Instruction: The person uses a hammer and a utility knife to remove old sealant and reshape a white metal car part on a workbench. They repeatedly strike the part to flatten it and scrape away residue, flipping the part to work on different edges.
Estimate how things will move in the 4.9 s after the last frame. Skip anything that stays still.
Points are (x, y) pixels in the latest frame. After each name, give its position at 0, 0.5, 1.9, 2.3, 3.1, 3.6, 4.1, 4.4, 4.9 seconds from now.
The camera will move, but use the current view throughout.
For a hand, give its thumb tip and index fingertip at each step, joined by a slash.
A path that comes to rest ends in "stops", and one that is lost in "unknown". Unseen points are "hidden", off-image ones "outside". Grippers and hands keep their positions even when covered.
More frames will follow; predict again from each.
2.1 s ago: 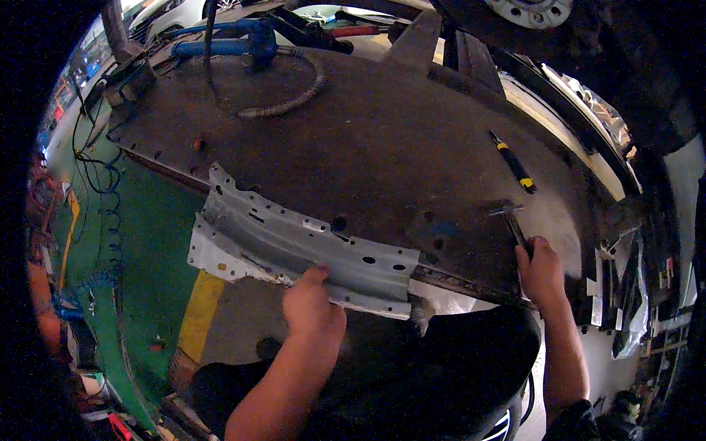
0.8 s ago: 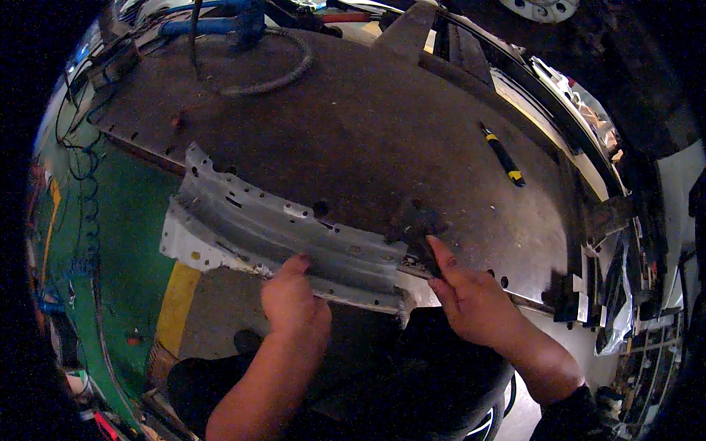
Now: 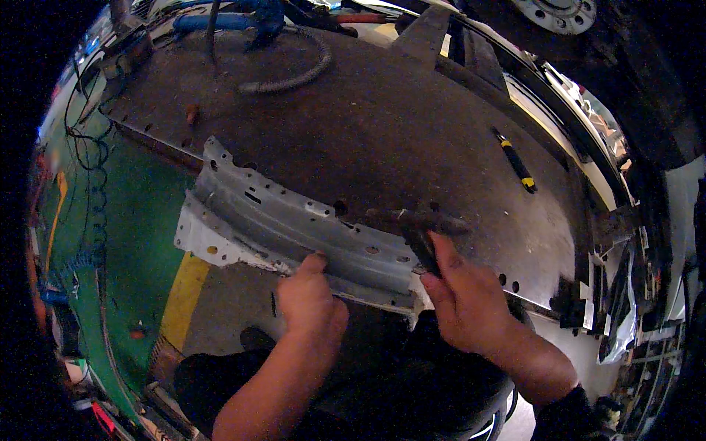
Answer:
white metal car panel: (293, 233) (296, 235) (345, 262) (311, 228) (313, 240) (318, 234) (318, 241) stops
dark body hammer: (420, 243) (391, 239) (543, 281) (480, 266) (423, 250) (428, 281) (418, 280) (442, 277) (403, 268)
left hand: (322, 253)/(318, 244) (324, 252)/(325, 245) (361, 301)/(362, 265) (336, 250)/(339, 236) (349, 265)/(354, 256) (352, 262)/(357, 257) stops
right hand: (422, 282)/(423, 229) (407, 271)/(409, 224) (530, 309)/(528, 293) (467, 305)/(490, 251) (413, 294)/(434, 236) (425, 332)/(451, 280) (408, 326)/(431, 279) (423, 326)/(454, 280) (403, 319)/(426, 269)

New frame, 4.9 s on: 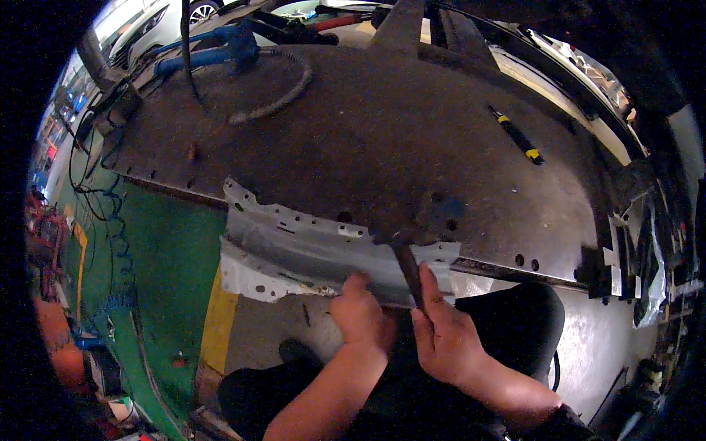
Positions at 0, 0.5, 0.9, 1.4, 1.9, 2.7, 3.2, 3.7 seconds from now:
white metal car panel: (330, 252) (326, 253) (325, 256) (276, 254) (279, 217) (270, 195) (334, 304) (321, 318)
dark body hammer: (408, 268) (410, 264) (455, 258) (526, 199) (532, 215) stops
left hand: (362, 272)/(369, 267) (361, 274)/(366, 266) (359, 275)/(363, 268) (364, 319)/(339, 289) (346, 292)/(313, 254) (358, 282)/(309, 253) (288, 234)/(349, 196) (257, 285)/(320, 226)
right hand: (419, 317)/(433, 264) (417, 318)/(429, 263) (453, 304)/(466, 256) (534, 219)/(544, 210) (470, 274)/(464, 251) (418, 293)/(422, 280) (433, 350)/(436, 345) (444, 320)/(455, 288)

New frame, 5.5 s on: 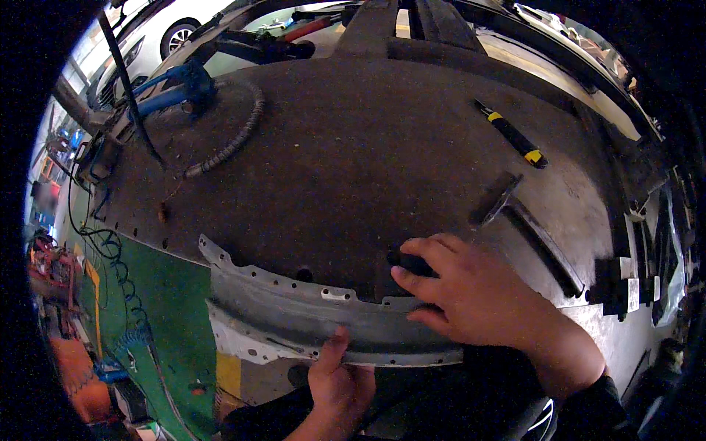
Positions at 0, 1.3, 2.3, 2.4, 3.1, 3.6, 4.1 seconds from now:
white metal car panel: (325, 315) (314, 312) (320, 307) (318, 309) (320, 307) (319, 307) (320, 299)
dark body hammer: (535, 234) (535, 234) (535, 234) (535, 234) (495, 286) (463, 308) (471, 316)
dark blue metal plate with holes: (411, 262) (405, 272) (400, 272) stops
left hand: (340, 332)/(345, 317) (346, 334)/(357, 304) (367, 332)/(362, 308) (365, 334)/(360, 313) (373, 331)/(367, 309) (374, 329)/(369, 307) (377, 331)/(367, 301)
right hand: (422, 317)/(404, 272) (408, 313)/(402, 277) (418, 302)/(410, 267) (460, 278)/(458, 242) (507, 336)/(507, 296) (476, 355)/(469, 302) (488, 363)/(479, 317)

